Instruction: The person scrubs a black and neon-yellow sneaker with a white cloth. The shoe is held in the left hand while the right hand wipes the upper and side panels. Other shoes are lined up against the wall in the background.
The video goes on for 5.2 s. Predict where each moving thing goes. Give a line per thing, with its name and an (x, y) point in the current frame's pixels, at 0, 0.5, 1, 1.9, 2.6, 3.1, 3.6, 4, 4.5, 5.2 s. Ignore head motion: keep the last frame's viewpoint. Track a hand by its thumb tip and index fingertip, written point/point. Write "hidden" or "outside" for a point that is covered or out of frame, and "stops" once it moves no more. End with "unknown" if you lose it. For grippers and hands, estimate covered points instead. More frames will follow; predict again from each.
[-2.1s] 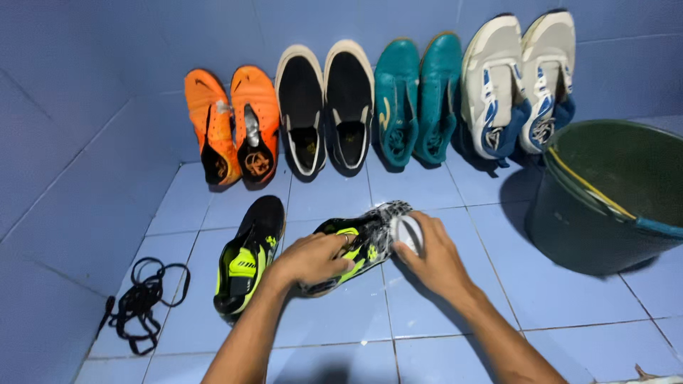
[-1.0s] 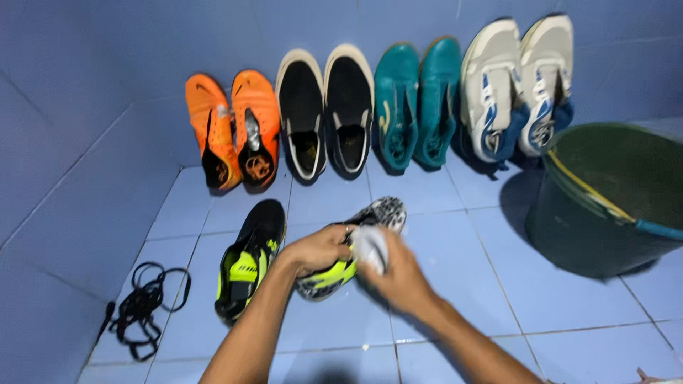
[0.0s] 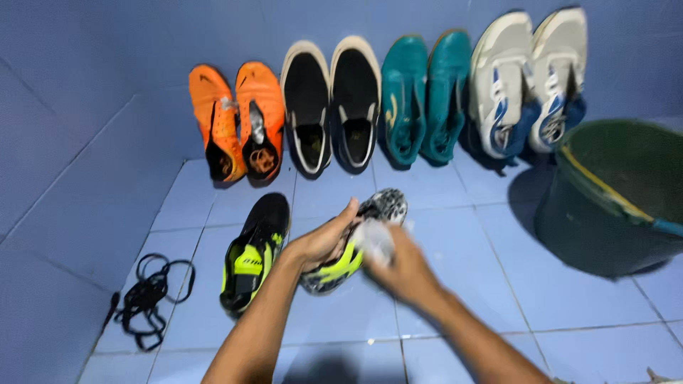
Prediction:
white scrubbing brush with dark stripe: (375, 241) (379, 239) (379, 241) (375, 265) (375, 264) (373, 246) (370, 240) (360, 265) (365, 257) (371, 247)
left hand: (352, 199)/(359, 220) (357, 190)/(362, 215) (360, 197)/(366, 219) (360, 202)/(364, 219) (360, 206)/(363, 238) (358, 202)/(366, 222) (354, 203)/(360, 219) (355, 203)/(367, 225) (362, 195)/(364, 215) (356, 209)/(361, 227)
right hand: (362, 256)/(373, 223) (369, 255)/(379, 221) (375, 259)/(381, 227) (379, 285)/(369, 254) (377, 283)/(366, 249) (368, 267)/(369, 229) (364, 260)/(370, 222) (353, 277)/(349, 250) (359, 275)/(359, 238) (359, 263)/(363, 229)

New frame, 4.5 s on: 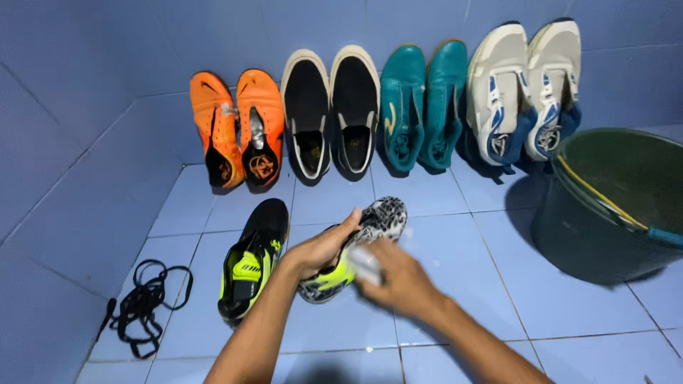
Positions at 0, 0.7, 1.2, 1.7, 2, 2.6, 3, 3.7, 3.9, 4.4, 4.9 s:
soapy black and neon-yellow sneaker: (350, 251) (348, 253) (349, 251) (351, 248) (348, 251) (349, 249) (349, 251) (351, 253) (350, 250) (370, 254) (362, 250)
white scrubbing brush with dark stripe: (365, 265) (371, 254) (381, 233) (385, 218) (383, 216) (390, 234) (374, 254) (367, 272) (401, 251) (391, 259) (377, 260)
left hand: (362, 203)/(364, 222) (356, 216)/(360, 234) (363, 212)/(363, 228) (366, 210)/(364, 229) (368, 208)/(366, 223) (364, 213)/(366, 235) (363, 213)/(360, 231) (365, 219)/(368, 223) (341, 279)/(321, 270) (352, 281)/(341, 276) (343, 272)/(329, 273)
right hand: (359, 283)/(358, 245) (358, 271)/(362, 236) (369, 252)/(375, 221) (379, 234)/(388, 204) (379, 235)/(383, 208) (378, 259)/(385, 224) (363, 274)/(366, 236) (361, 289)/(359, 256) (391, 264)/(397, 230) (379, 274)/(383, 246) (368, 274)/(371, 244)

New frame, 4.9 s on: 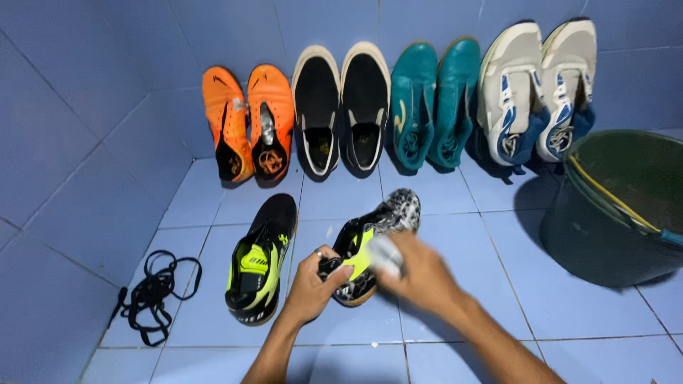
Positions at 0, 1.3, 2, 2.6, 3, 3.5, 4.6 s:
white scrubbing brush with dark stripe: (385, 255) (382, 277) (389, 269) (376, 284) (375, 292) (370, 287) (382, 273)
right hand: (376, 269)/(379, 240) (373, 293)/(375, 263) (381, 285)/(389, 266) (374, 304)/(378, 278) (371, 310)/(371, 280) (362, 301)/(360, 263) (376, 290)/(377, 262)

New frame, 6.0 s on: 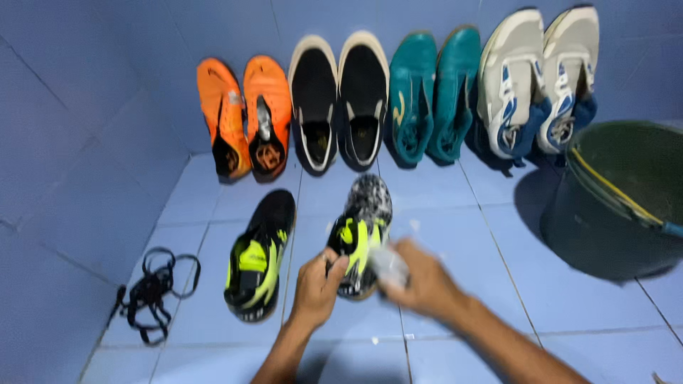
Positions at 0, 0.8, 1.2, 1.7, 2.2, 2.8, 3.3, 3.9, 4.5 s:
white scrubbing brush with dark stripe: (390, 267) (385, 239) (380, 230) (392, 245) (386, 272) (376, 283) (371, 295) (375, 281) (366, 292)
left hand: (343, 259)/(337, 277) (353, 265)/(342, 278) (355, 265)/(343, 276) (355, 265)/(342, 277) (351, 263)/(341, 277) (345, 262)/(338, 278) stops
right hand: (384, 283)/(385, 258) (378, 257)/(371, 233) (376, 250)/(369, 230) (382, 254)/(376, 230) (377, 290)/(376, 259) (372, 302)/(378, 274) (369, 317)/(365, 289) (378, 298)/(371, 271) (367, 314)/(363, 291)

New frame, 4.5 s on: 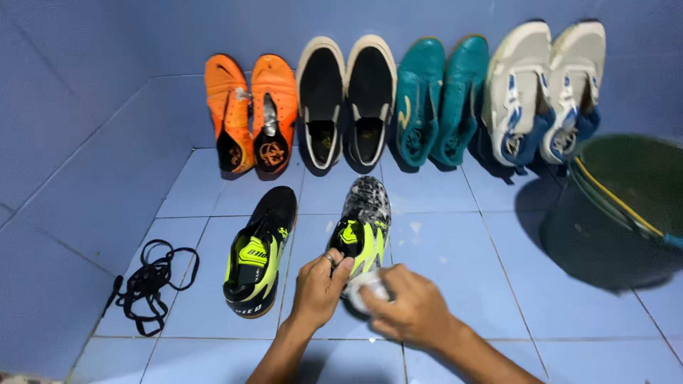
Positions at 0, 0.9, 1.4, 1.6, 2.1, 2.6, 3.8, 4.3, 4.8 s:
soapy black and neon-yellow sneaker: (362, 238) (361, 234) (365, 237) (365, 237) (364, 236) (366, 237) (372, 239) stops
white scrubbing brush with dark stripe: (367, 291) (391, 270) (395, 266) (385, 278) (388, 258) (391, 284) (388, 283) (393, 282) (398, 287)
left hand: (348, 260)/(339, 274) (349, 258)/(339, 274) (351, 261)/(341, 275) (350, 260)/(339, 277) (350, 259)/(339, 275) (350, 259)/(338, 278) (367, 270)/(370, 277) (362, 278)/(372, 264) (371, 280)/(383, 265)
right hand: (368, 312)/(364, 289) (396, 288)/(385, 262) (396, 283)/(390, 256) (382, 293)/(372, 263) (386, 275)/(377, 243) (385, 300)/(378, 274) (385, 301)/(386, 275) (390, 302)/(390, 275) (393, 305)/(394, 284)

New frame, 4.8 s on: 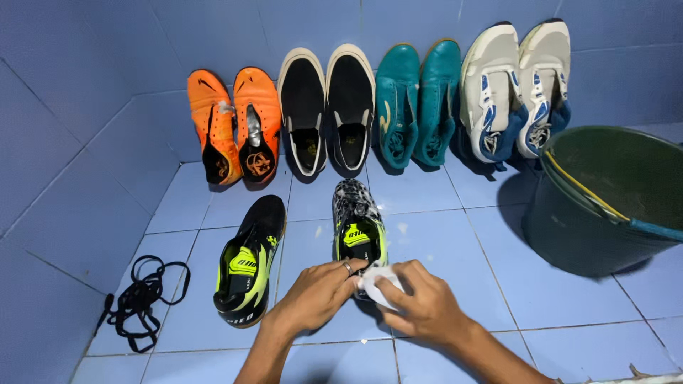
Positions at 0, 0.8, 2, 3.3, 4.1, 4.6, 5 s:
soapy black and neon-yellow sneaker: (359, 239) (358, 239) (357, 236) (343, 232) stops
white scrubbing brush with dark stripe: (382, 286) (385, 304) (392, 291) (399, 266) (385, 271) (385, 269) (409, 255)
left hand: (355, 280)/(367, 266) (360, 278)/(367, 262) (351, 272)/(359, 261) (365, 273)/(380, 262) (362, 276)/(377, 253) stops
right hand: (378, 303)/(378, 283) (388, 315)/(377, 304) (395, 306)/(386, 293) (395, 285)/(395, 255) (385, 299)/(382, 260) (380, 296)/(380, 260) (402, 265)/(406, 239)

